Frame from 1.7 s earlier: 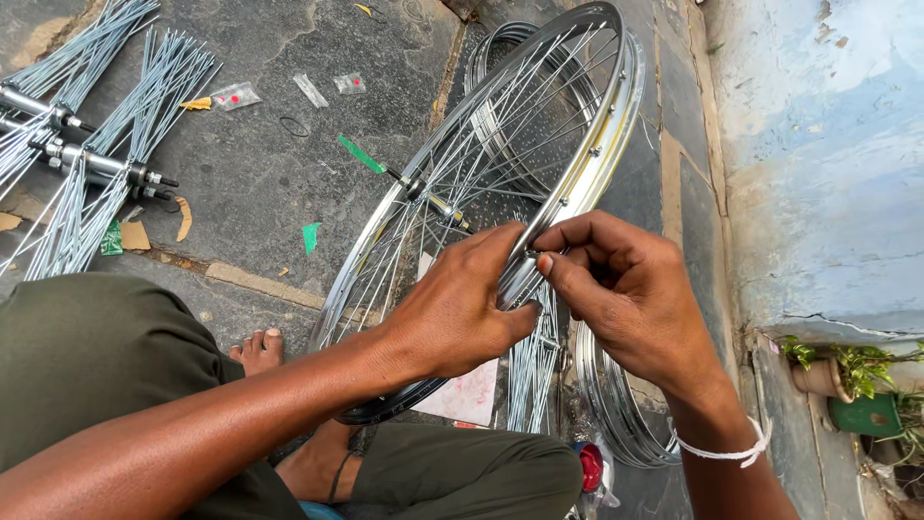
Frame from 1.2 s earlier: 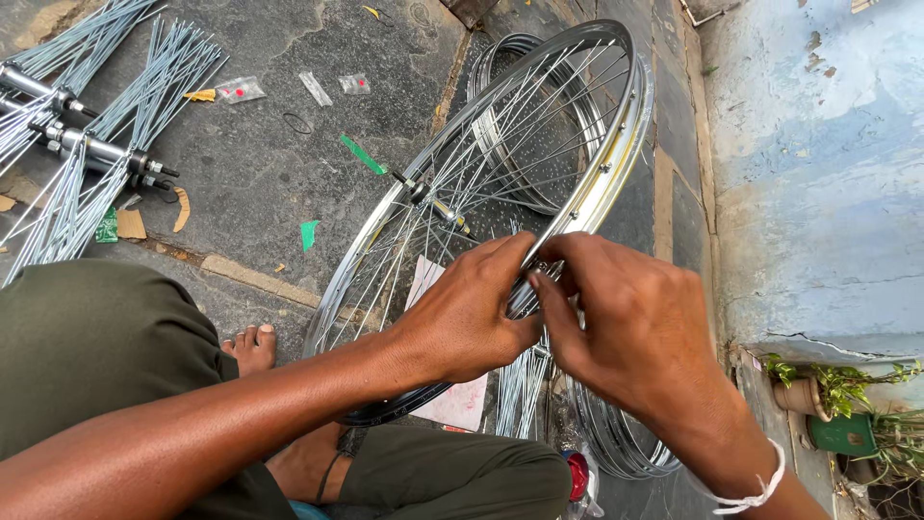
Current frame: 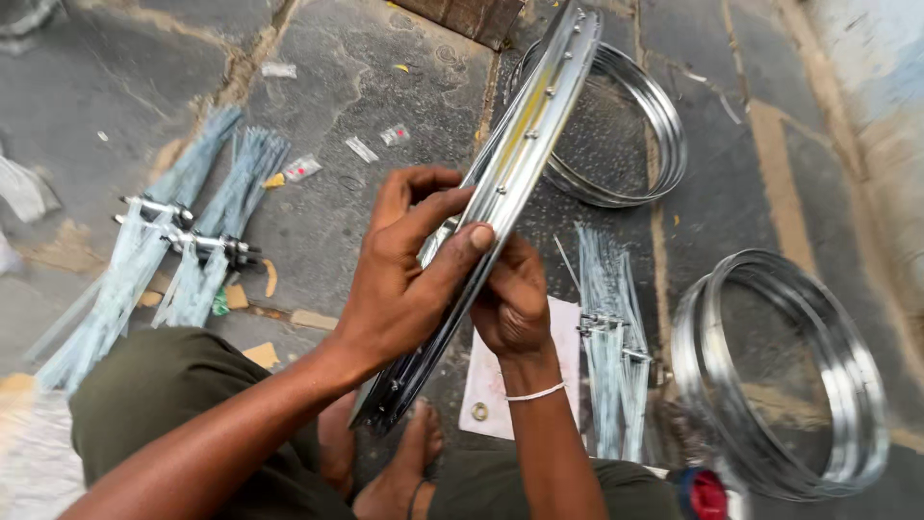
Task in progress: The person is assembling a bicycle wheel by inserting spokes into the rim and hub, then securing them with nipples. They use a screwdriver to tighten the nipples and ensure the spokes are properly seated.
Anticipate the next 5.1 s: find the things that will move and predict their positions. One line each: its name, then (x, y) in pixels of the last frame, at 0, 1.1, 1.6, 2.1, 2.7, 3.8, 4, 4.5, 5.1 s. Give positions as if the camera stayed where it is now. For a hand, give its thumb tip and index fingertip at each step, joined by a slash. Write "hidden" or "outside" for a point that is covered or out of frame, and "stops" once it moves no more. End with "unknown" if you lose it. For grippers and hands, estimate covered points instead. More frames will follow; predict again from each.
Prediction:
spoked chrome bicycle wheel: (484, 217) (555, 226) (556, 236) (554, 232) (569, 218) (489, 223) (500, 194) (478, 205) (464, 208)
left hand: (478, 236)/(471, 200) (485, 227)/(475, 194) (487, 229)/(480, 194) (488, 226)/(481, 191) (507, 214)/(475, 158) (497, 266)/(491, 195) (512, 263)/(500, 190) (507, 296)/(491, 229) (513, 280)/(479, 205)
right hand: (488, 256)/(468, 228) (483, 251)/(459, 236) (492, 228)/(460, 232) (498, 224)/(461, 230) (498, 253)/(501, 223) (526, 369)/(526, 370) (517, 376)/(520, 370) (514, 380)/(515, 377) (522, 291)/(528, 290)

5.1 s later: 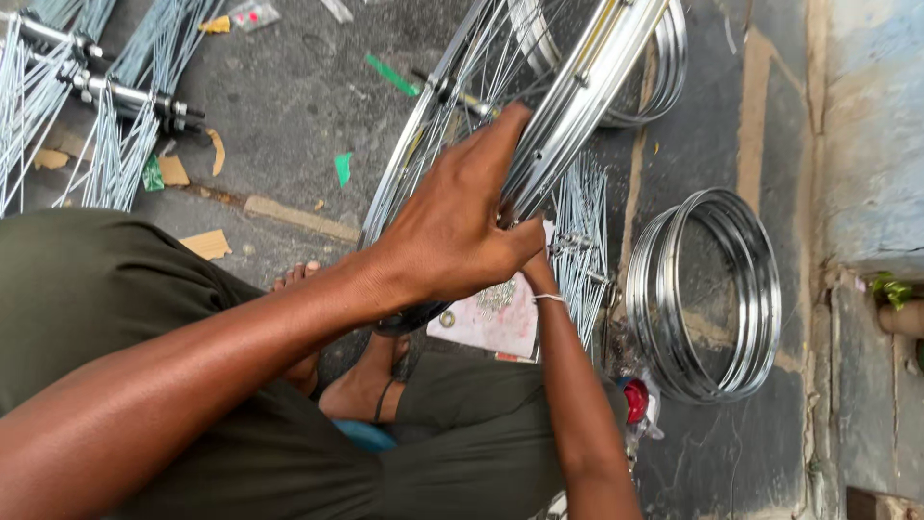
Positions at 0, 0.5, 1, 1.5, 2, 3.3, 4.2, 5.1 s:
spoked chrome bicycle wheel: (498, 116) (501, 140) (507, 204) (487, 191) (583, 124) (498, 114) (513, 107) (508, 112)
green-handled screwdriver: hidden hidden (558, 346) (558, 346) (744, 267) (605, 142) (613, 198) (608, 193)
left hand: (539, 222)/(519, 115) (503, 199)/(518, 84) (530, 256)/(545, 173) (500, 272)/(510, 202) (554, 224)/(559, 148) (539, 229)/(537, 176) (581, 240)/(580, 181) (597, 232)/(596, 174)
right hand: (494, 223)/(500, 222) (493, 253)/(509, 242) (603, 334)/(608, 334) (524, 366)/(533, 364) (732, 279)/(734, 265) (636, 180)/(694, 146) (625, 226)/(654, 217) (629, 209)/(657, 214)

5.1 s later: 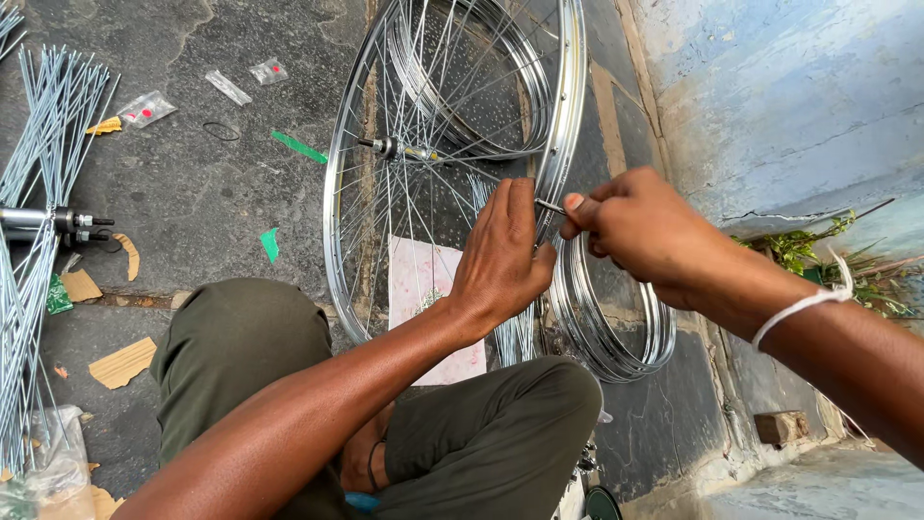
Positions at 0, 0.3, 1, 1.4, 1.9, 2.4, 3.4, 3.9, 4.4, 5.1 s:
spoked chrome bicycle wheel: (448, 156) (447, 153) (455, 156) (450, 153) (449, 155) (453, 153) (496, 169) (501, 150) (468, 161) (445, 147)
green-handled screwdriver: (566, 212) (552, 207) (563, 211) (562, 202) (556, 206) (568, 209) (349, 349) stops
small silver spoke nipple: hidden hidden hidden hidden hidden hidden hidden hidden (522, 199) (493, 187)
left hand: (540, 246)/(533, 199) (543, 243)/(537, 197) (551, 245)/(543, 194) (543, 240)/(537, 192) (539, 240)/(534, 187) (542, 239)/(537, 187) (507, 226)/(502, 166) (526, 233)/(513, 188) (511, 254)/(506, 202) (512, 212)/(497, 186)
right hand: (566, 223)/(584, 224) (601, 232)/(601, 204) (586, 222)/(599, 244) (576, 224)/(598, 217) (575, 212)/(593, 228) (573, 196)/(578, 220) (423, 349)/(429, 344) (451, 312)/(448, 318) (536, 207)/(539, 175) (529, 182)/(539, 157)

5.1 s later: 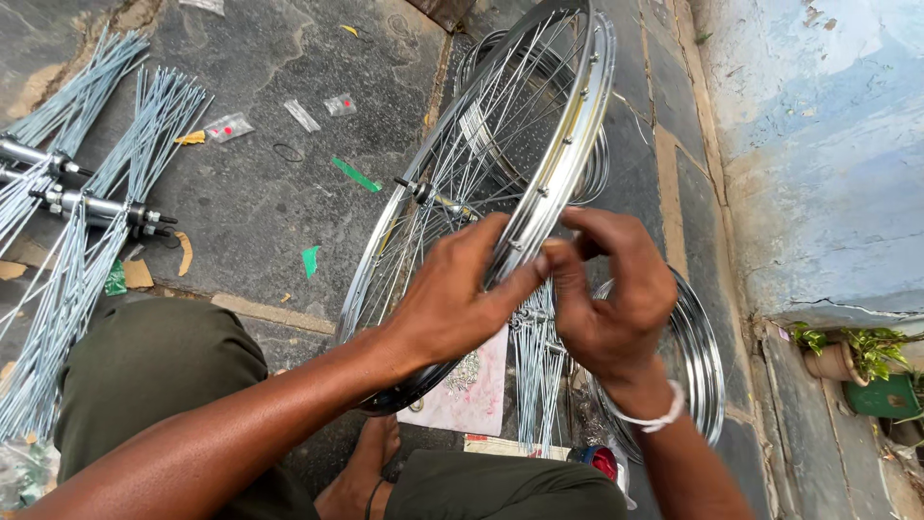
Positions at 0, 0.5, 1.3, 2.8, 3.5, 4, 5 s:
spoked chrome bicycle wheel: (474, 202) (537, 227) (584, 249) (572, 236) (602, 238) (592, 233) (556, 238)
left hand: (531, 273)/(523, 245) (520, 240)/(516, 198) (539, 251)/(523, 206) (529, 258)/(493, 255) (574, 330)/(566, 249) (564, 327)/(555, 250) (546, 318)/(547, 250)
right hand: (550, 245)/(562, 222) (502, 244)/(491, 207) (522, 258)/(497, 246) (489, 275)/(485, 271) (461, 242)/(478, 239) (446, 241)/(447, 244) (485, 318)/(492, 316)

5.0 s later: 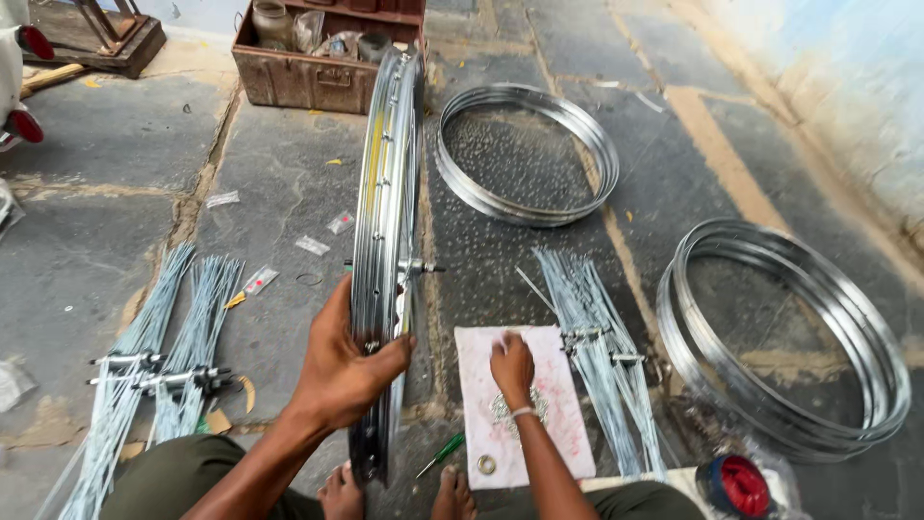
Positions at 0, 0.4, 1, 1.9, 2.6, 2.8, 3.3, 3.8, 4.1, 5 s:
spoked chrome bicycle wheel: (387, 263) (383, 284) (382, 259) (365, 263) (348, 271) (345, 272) (348, 268) (359, 266) (351, 267) (363, 268)
green-handled screwdriver: (442, 454) (442, 454) (452, 428) hidden outside (19, 339) (177, 311) (257, 313) (269, 318) (514, 291)
left hand: (409, 335)/(389, 276) (397, 353)/(384, 286) (409, 338)/(381, 266) (393, 334)/(378, 273) (400, 336)/(384, 284) (400, 337)/(384, 288) (416, 331)/(400, 282) (438, 325)/(412, 273) (439, 324)/(413, 276) (423, 314)/(412, 261)
right hand: (495, 341)/(505, 336) (510, 368)/(520, 364) (479, 432)/(480, 415) (405, 315)/(411, 299) (364, 249)/(384, 222) (373, 253)/(385, 224) (389, 269)/(418, 255) (433, 287)/(464, 298) (450, 294)/(469, 267) (545, 289)/(561, 281)

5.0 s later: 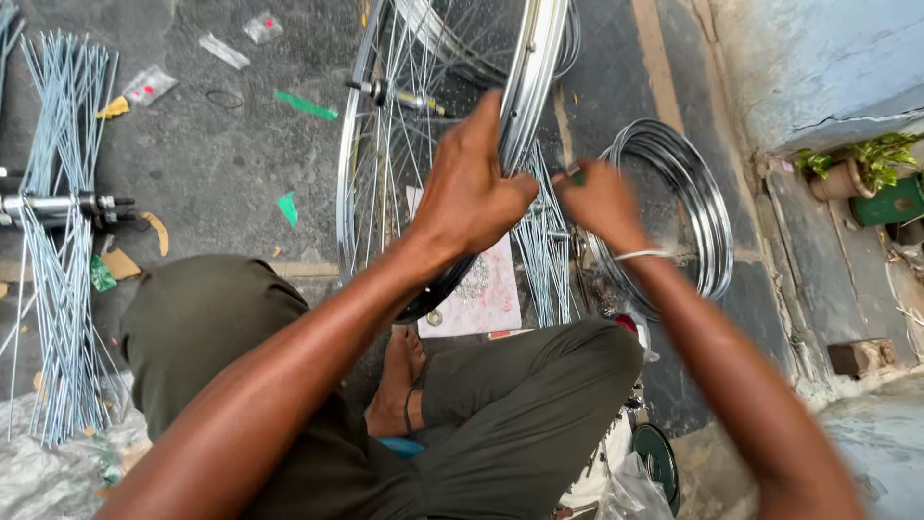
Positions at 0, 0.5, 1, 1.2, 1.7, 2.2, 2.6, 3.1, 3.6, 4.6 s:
spoked chrome bicycle wheel: (448, 105) (497, 124) (504, 95) (492, 104) (449, 110) (432, 115) (438, 117) (440, 117) (491, 97) (544, 107)
green-handled screwdriver: (573, 176) (371, 338) stops
small silver spoke nipple: hidden hidden hidden hidden (505, 138) (485, 135) hidden hidden hidden hidden
left hand: (518, 179)/(516, 113) (512, 190)/(506, 104) (517, 191)/(495, 115) (513, 202)/(493, 131) (500, 206)/(489, 146) (495, 209)/(490, 141) (491, 205)/(484, 153) (474, 129)/(452, 102) (473, 113)/(461, 68) (493, 113)/(469, 62)
right hand: (556, 183)/(566, 179) (453, 298)/(469, 295) (461, 300)/(468, 302) (505, 215)/(505, 215) (513, 137)/(504, 88) (500, 145)/(495, 125) (491, 148)/(502, 136) (494, 129)/(488, 118) (460, 145)/(447, 88) (467, 123)/(436, 123)

